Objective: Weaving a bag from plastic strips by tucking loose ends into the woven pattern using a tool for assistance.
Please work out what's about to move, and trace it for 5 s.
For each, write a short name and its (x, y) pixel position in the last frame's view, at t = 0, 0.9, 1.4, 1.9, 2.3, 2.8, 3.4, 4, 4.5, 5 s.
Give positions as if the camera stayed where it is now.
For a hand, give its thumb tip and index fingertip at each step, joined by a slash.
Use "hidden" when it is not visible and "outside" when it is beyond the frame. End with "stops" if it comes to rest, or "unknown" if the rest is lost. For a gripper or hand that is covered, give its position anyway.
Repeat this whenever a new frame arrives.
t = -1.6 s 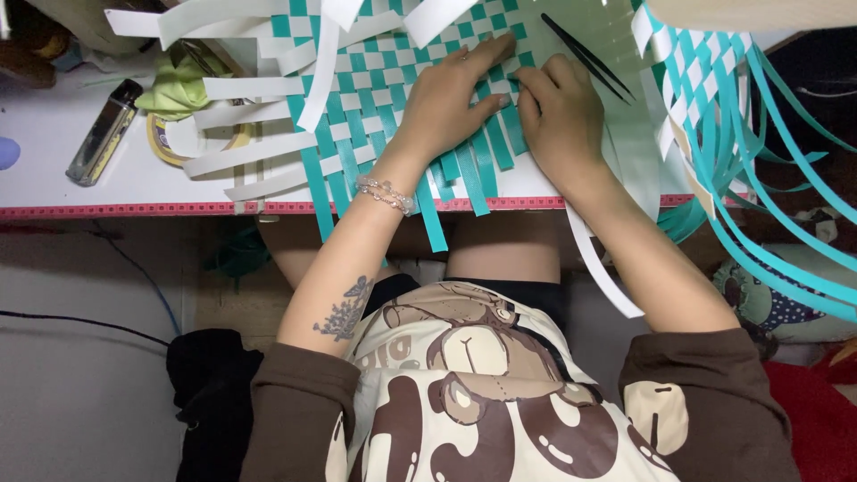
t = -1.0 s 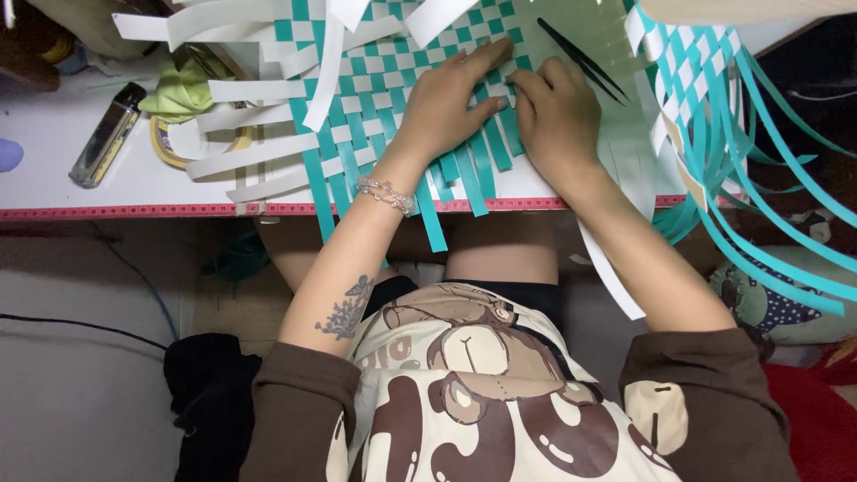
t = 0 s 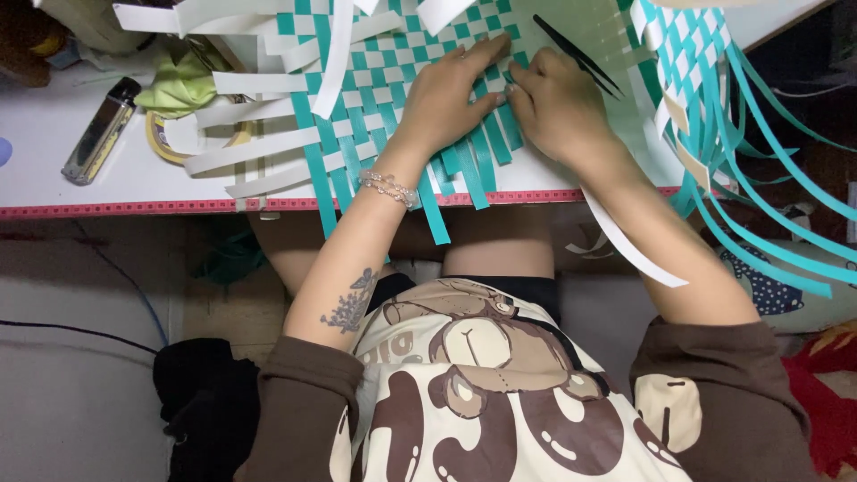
right hand: (514, 86)/(513, 63) (518, 89)/(512, 65) (529, 82)/(514, 75) (526, 71)/(511, 64) (499, 83)/(518, 56) (523, 99)/(517, 74) (515, 99)/(510, 72) (518, 76)/(533, 71) unknown

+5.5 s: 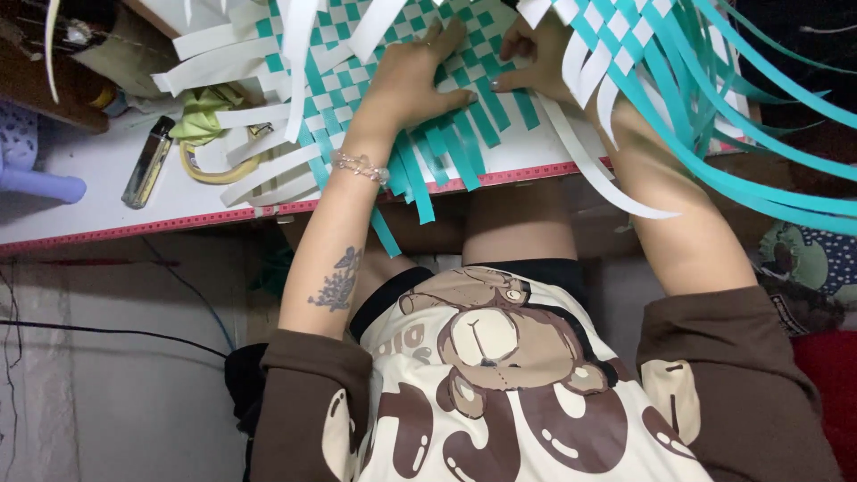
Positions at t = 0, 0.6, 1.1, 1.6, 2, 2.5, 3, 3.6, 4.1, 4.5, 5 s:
teal and white woven plastic bag panel: (399, 68) (406, 55) (392, 68) (390, 73) (389, 70) (379, 74) (385, 75) (388, 76) (396, 78) (386, 83) (390, 84)
left hand: (475, 102)/(464, 23) (461, 83)/(465, 26) (423, 128)/(421, 53) (416, 131)/(422, 71) (413, 123)/(422, 73) (396, 131)/(395, 66) (446, 112)/(440, 58) (455, 127)/(442, 65) (445, 104)/(434, 57) (448, 112)/(433, 60) (449, 112)/(433, 59)
right hand: (490, 87)/(505, 57) (495, 73)/(512, 52) (491, 81)/(507, 57) (488, 98)/(503, 71) (488, 93)/(502, 68) (470, 88)/(465, 50) (492, 125)/(465, 57) (478, 98)/(489, 97) (463, 71)/(485, 26) (465, 91)/(471, 56) (472, 87)/(464, 78)

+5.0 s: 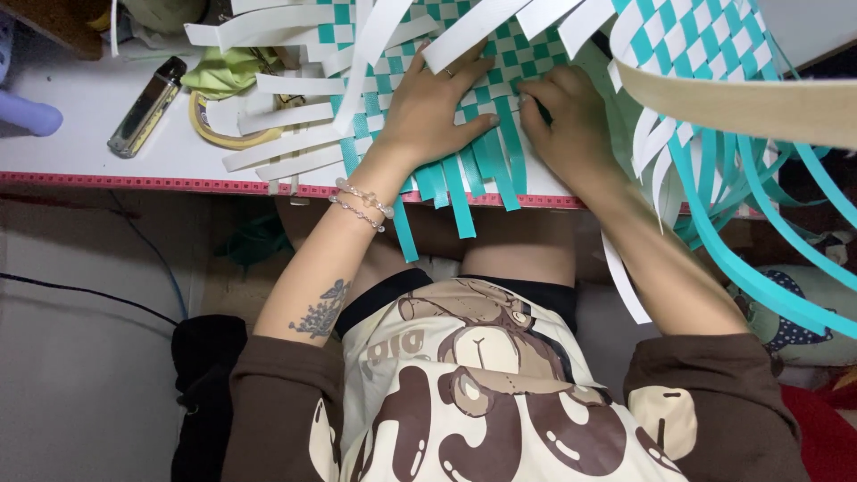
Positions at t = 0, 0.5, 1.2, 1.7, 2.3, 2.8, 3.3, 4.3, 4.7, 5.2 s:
left hand: (497, 116)/(493, 58) (497, 117)/(493, 57) (497, 115)/(493, 56) (497, 117)/(493, 59) (499, 119)/(493, 59) (492, 114)/(490, 67) (483, 124)/(495, 51) (482, 117)/(476, 43) stops

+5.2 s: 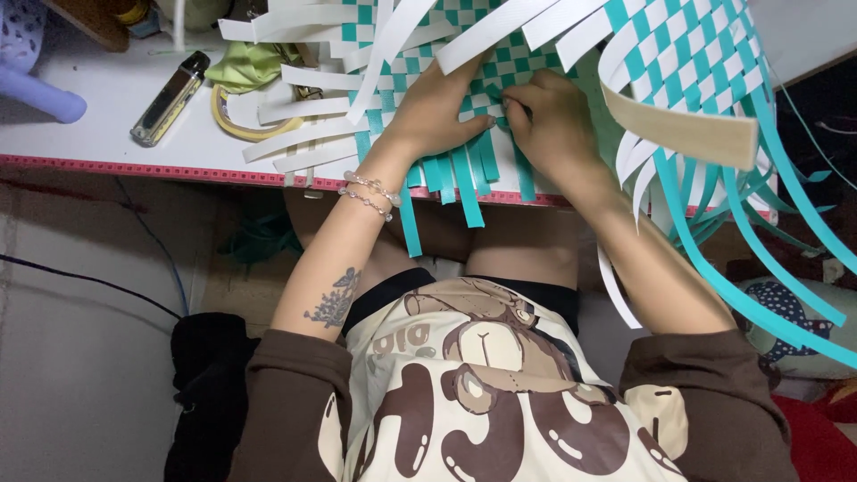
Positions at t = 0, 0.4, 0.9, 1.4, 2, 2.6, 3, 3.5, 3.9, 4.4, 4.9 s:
teal and white woven plastic bag panel: (458, 74) (456, 74) (458, 70) (455, 70) (455, 68) (456, 70) (458, 73) (453, 76) (449, 86) (459, 46) (458, 59)
left hand: (491, 119)/(493, 47) (491, 118)/(493, 47) (485, 114)/(494, 43) (489, 116)/(491, 50) (488, 112)/(493, 43) (491, 114)/(495, 37) (492, 117)/(489, 37) (487, 113)/(484, 45) (483, 118)/(481, 68) (467, 124)/(462, 74) (455, 127)/(459, 76)
right hand: (512, 99)/(504, 96) (517, 97)/(509, 93) (501, 106)/(503, 96) (506, 117)/(490, 90) (501, 100)/(488, 84) (497, 99)/(495, 86) (497, 102)/(514, 83) (489, 108)/(509, 81) unknown

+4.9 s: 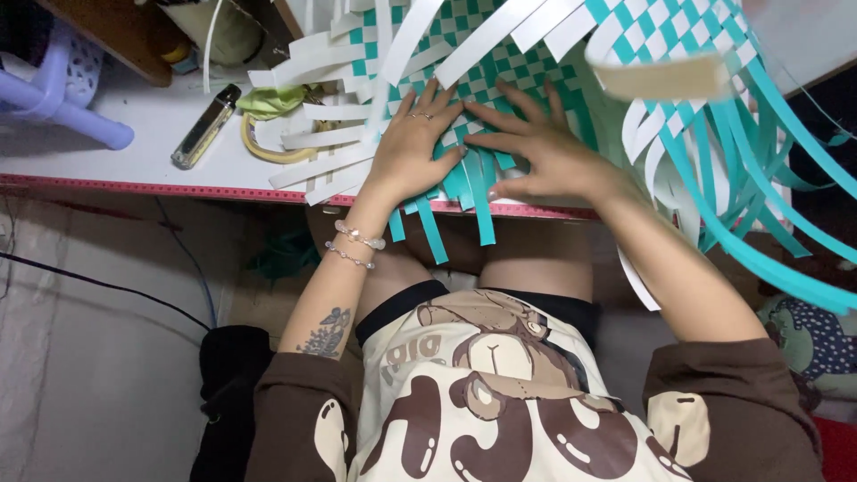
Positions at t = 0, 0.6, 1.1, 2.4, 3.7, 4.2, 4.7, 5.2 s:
teal and white woven plastic bag panel: (465, 86) (459, 83) (458, 83) (460, 90) (464, 113) (453, 90) stops
left hand: (463, 147)/(466, 101) (459, 149)/(471, 104) (461, 150)/(468, 100) (459, 150)/(459, 82) (464, 144)/(456, 107) (450, 142)/(441, 80) (436, 146)/(447, 79) (435, 146)/(445, 71)
right hand: (487, 194)/(465, 141) (483, 139)/(476, 122) (481, 106)/(494, 82) (471, 130)/(477, 119) (472, 116)/(496, 89) (488, 146)/(482, 125) (462, 221)/(440, 184) (454, 123)/(480, 98)

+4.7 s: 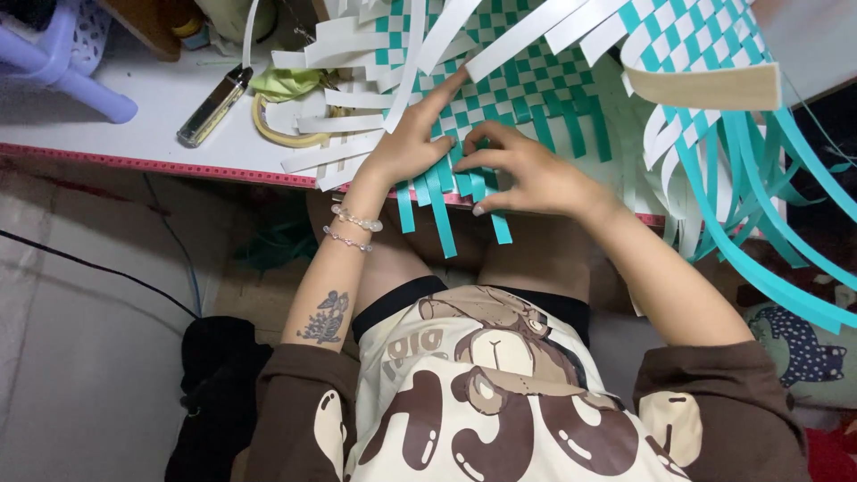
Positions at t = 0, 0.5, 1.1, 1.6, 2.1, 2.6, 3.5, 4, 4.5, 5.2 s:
right hand: (474, 212)/(454, 174) (470, 114)/(497, 90) (472, 132)/(460, 121) (471, 123)/(461, 113) (470, 124)/(474, 129) (474, 111)/(459, 110) (471, 119)/(474, 121) (468, 117)/(467, 115) (467, 120)/(463, 118) (473, 103)/(466, 109)

